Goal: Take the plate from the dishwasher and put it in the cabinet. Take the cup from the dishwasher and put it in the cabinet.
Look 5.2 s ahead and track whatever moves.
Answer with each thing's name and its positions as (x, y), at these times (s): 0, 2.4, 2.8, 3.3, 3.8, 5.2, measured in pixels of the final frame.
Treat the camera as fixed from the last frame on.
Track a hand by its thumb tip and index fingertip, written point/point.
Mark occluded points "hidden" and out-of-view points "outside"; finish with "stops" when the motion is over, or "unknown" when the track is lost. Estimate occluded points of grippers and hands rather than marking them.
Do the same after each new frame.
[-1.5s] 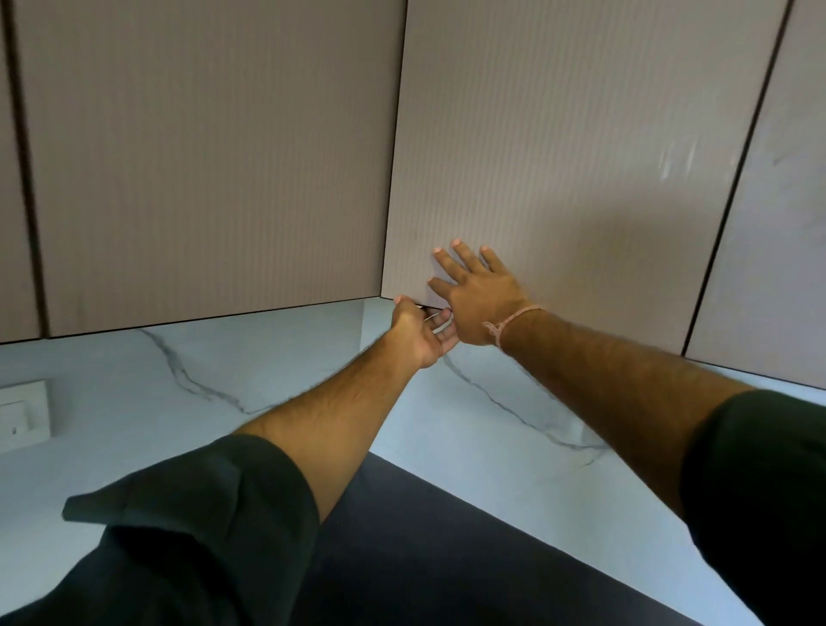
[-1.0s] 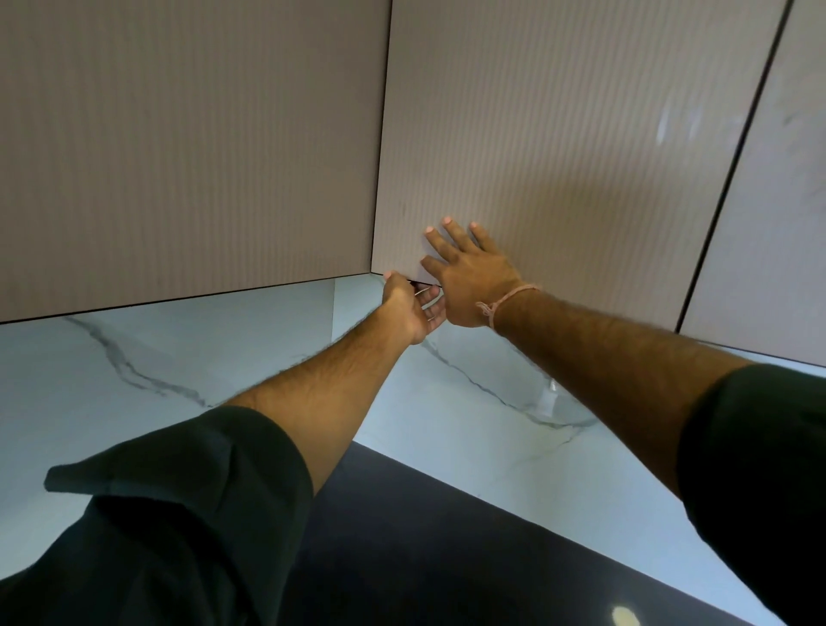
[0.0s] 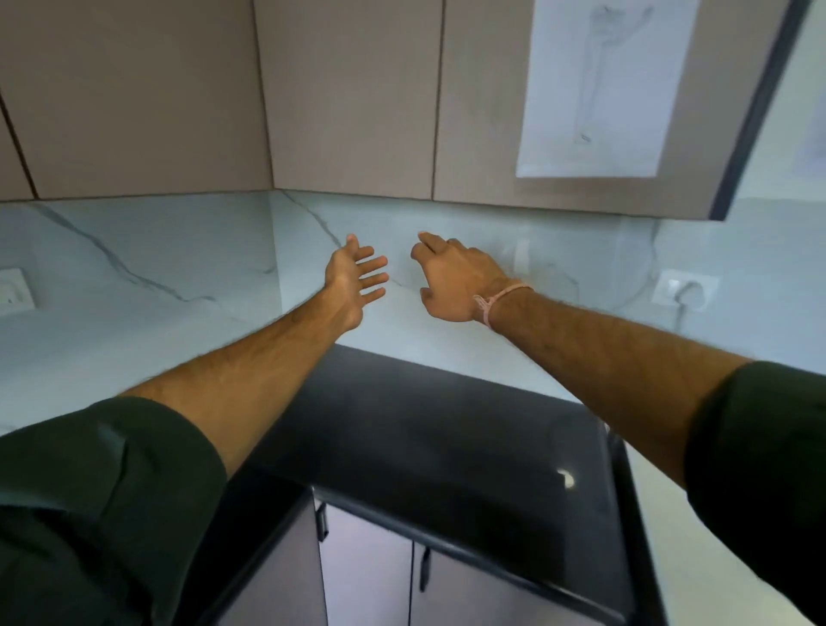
left hand: (354, 241)/(378, 253) outside outside outside outside outside
right hand: (426, 289)/(418, 248) outside outside outside outside outside

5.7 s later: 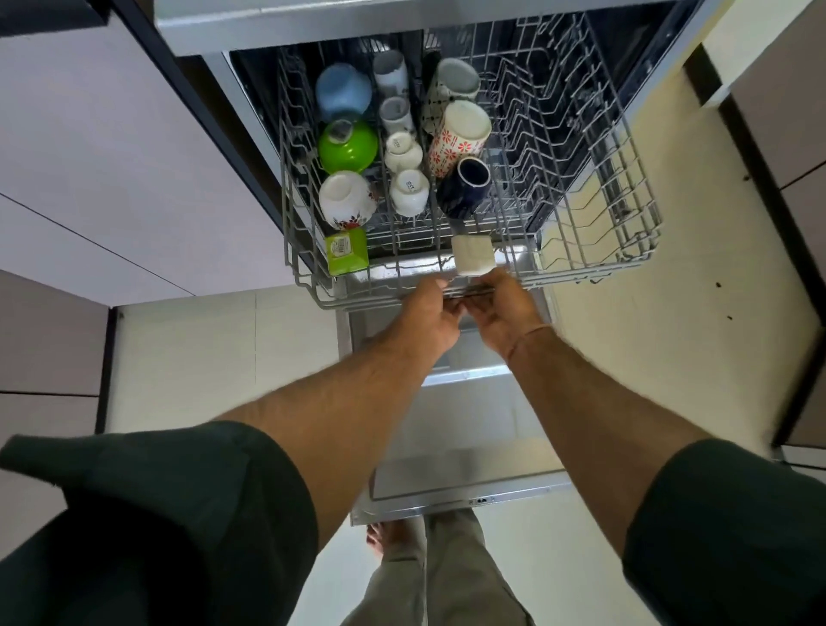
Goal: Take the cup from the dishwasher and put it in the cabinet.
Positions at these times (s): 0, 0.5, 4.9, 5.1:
upper wire dishwasher rack: (465, 168) (468, 179) (485, 198) (485, 198)
small rounded white cup: (409, 192) (409, 192) (409, 192) (385, 185)
left hand: (453, 286)/(457, 280) (456, 302)/(461, 302) (292, 364)/(286, 326) (327, 390)/(339, 390)
right hand: (475, 285)/(475, 277) (479, 299)/(479, 296) (421, 210)/(441, 188) (400, 216)/(415, 183)

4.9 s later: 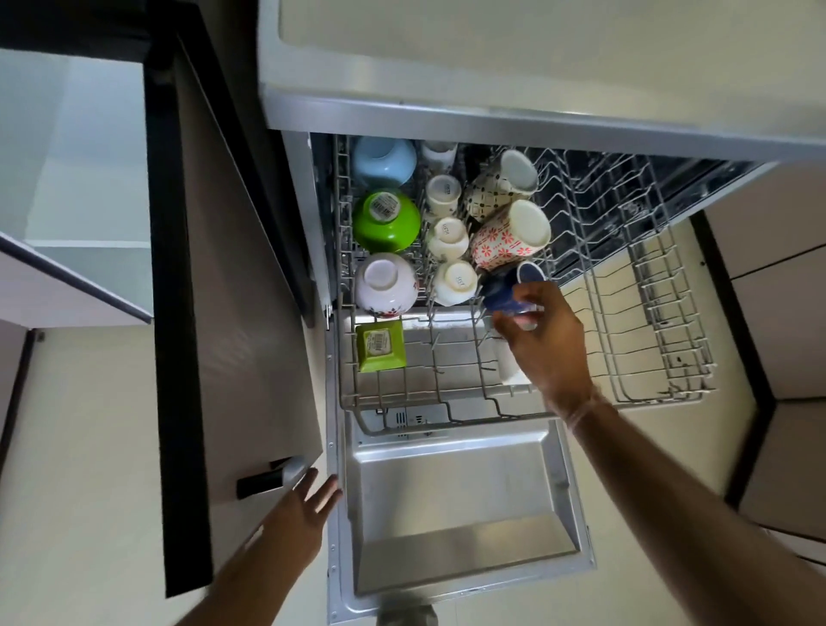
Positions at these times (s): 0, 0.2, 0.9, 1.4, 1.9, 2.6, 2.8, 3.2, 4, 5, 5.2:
small rounded white cup: (454, 281) (455, 282) (469, 303) (495, 333) (505, 326) outside outside (88, 201) (171, 145) (219, 119) (217, 118)
small rounded white cup: (447, 239) (447, 239) (455, 242) (460, 244) (451, 248) outside outside (90, 172) (161, 99) (226, 86) (226, 88)
left hand: (307, 465)/(305, 419) (339, 491)/(349, 486) (481, 218)/(463, 197) (464, 278)/(465, 221) (451, 293)/(449, 208) outside outside (113, 213)/(91, 156) (172, 108)/(168, 87) (234, 107)/(235, 69) (228, 112)/(221, 69)
right hand: (492, 315)/(515, 292) (452, 305)/(470, 269) (456, 320)/(474, 278) (470, 347)/(495, 306) (460, 346)/(514, 281) outside outside (67, 222)/(117, 181) (152, 155)/(189, 135) (235, 137)/(242, 116) (235, 137)/(242, 117)

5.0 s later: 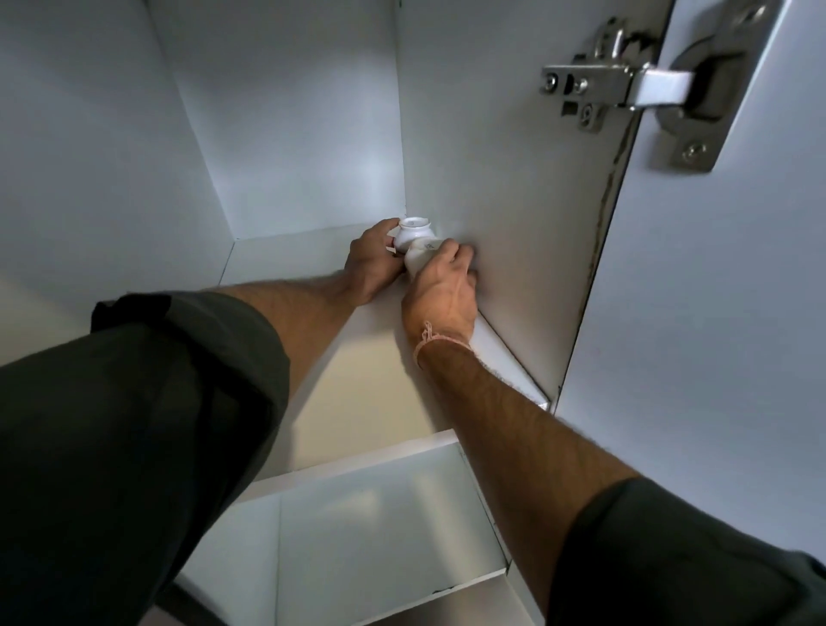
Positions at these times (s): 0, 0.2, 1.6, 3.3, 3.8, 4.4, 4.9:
small rounded white cup: (423, 257) (422, 256) hidden hidden hidden hidden (434, 226)
white cup with blue print: (818, 236) (818, 236) (818, 236) hidden hidden outside hidden
left hand: (413, 262)/(408, 227) (407, 270)/(392, 232) unknown

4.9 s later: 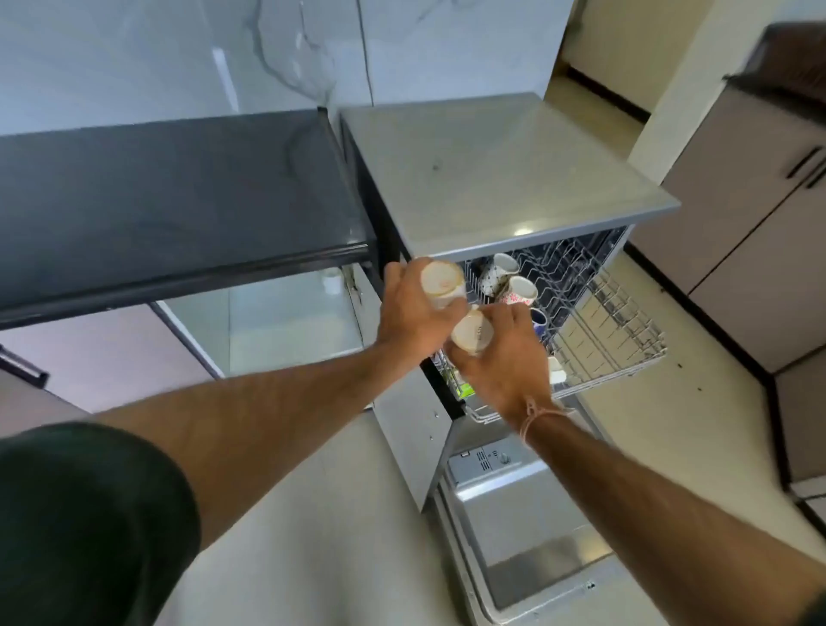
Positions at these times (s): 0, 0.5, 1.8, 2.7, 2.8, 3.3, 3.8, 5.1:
white cup with blue print: (471, 333) (322, 359) (330, 334) (334, 308) (336, 306) stops
white cup with tan base ring: (441, 283) (284, 332) (337, 296) (334, 290) (334, 288) stops
left hand: (464, 302)/(439, 268) (309, 343)/(275, 315) (340, 308)/(331, 287) (323, 302)/(323, 289) (323, 301)/(324, 289) (330, 306)/(324, 293) (330, 311)/(318, 300) (403, 283)/(410, 273)
right hand: (445, 342)/(481, 314) (299, 373)/(334, 340) (321, 342)/(338, 323) (342, 316)/(344, 298) (342, 314)/(344, 299) (336, 328)/(340, 305) (329, 322)/(340, 300) (416, 310)/(426, 277)

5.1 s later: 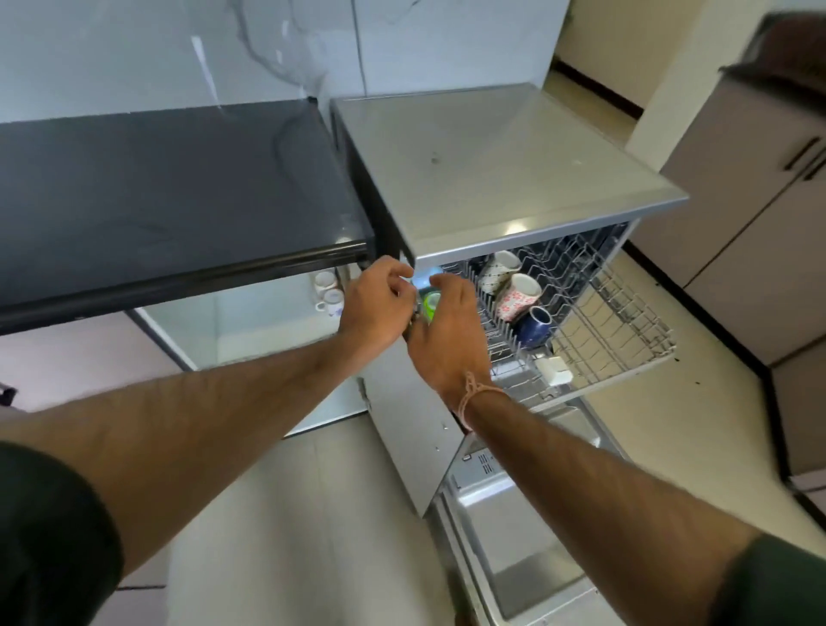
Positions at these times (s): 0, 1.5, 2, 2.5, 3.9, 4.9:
red floral mug: (518, 297) (530, 285) (534, 282) (522, 274) (256, 320) (270, 294)
dark navy mug: (533, 327) (541, 315) (553, 317) (562, 322) (288, 338) (295, 310)
left hand: (406, 284)/(413, 273) (542, 299)/(513, 276) (548, 296)/(516, 273) (549, 289)/(496, 249) (284, 319)/(253, 311) (291, 298)/(269, 287)
right hand: (422, 314)/(431, 278) (522, 330)/(545, 311) (530, 333)/(556, 307) (523, 345)/(564, 300) (282, 355)/(301, 328) (290, 323)/(315, 309)

